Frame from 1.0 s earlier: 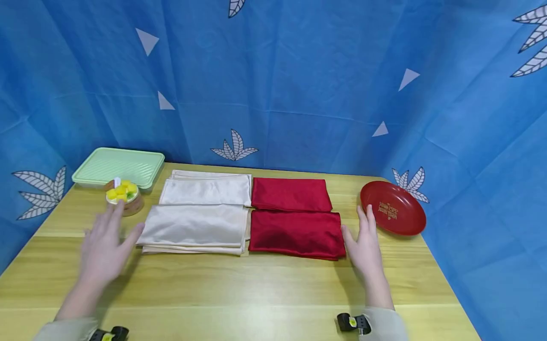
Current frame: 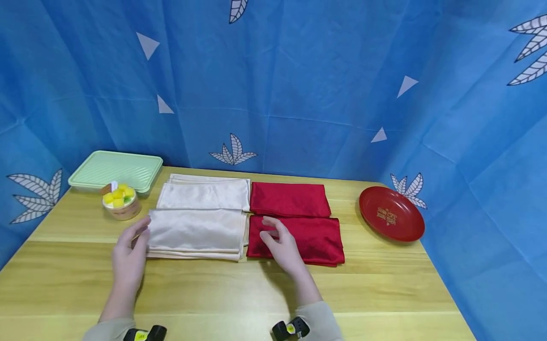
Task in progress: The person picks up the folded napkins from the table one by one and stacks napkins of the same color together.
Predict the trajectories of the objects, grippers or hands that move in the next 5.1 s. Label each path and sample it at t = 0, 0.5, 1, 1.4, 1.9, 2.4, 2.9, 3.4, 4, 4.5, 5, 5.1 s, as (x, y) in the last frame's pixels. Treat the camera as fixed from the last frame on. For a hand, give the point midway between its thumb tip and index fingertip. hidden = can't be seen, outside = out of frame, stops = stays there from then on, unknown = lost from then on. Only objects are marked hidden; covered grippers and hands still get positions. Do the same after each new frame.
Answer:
folded cream satin napkin: (194, 233) (194, 233) (194, 234) (193, 237) (193, 240) (191, 237) (190, 234) (188, 231) (200, 204) (206, 198) stops
left hand: (151, 222) (149, 226) (153, 228) (161, 231) (163, 233) (157, 230) (155, 229) (153, 223) (167, 197) (169, 190) (168, 194) (167, 196)
right hand: (264, 224) (246, 218) (241, 219) (241, 221) (239, 223) (240, 221) (238, 219) (235, 212) (246, 184) (246, 179) (243, 185) (245, 189)

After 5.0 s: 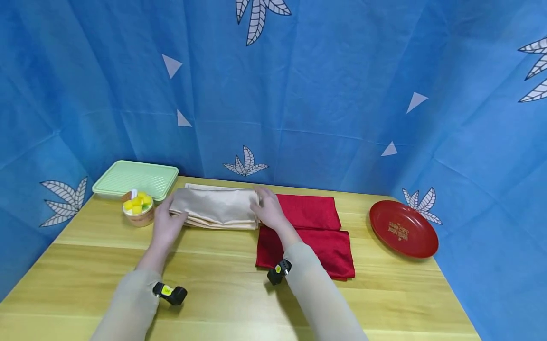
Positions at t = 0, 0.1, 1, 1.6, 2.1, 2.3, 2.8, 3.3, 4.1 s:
left hand: (183, 202) (182, 204) (242, 229) (264, 235) (264, 239) (265, 240) (269, 243) (277, 250) (271, 243)
right hand: (255, 194) (256, 199) (286, 226) (307, 228) (326, 227) (335, 229) (338, 236) (331, 237) (329, 235)

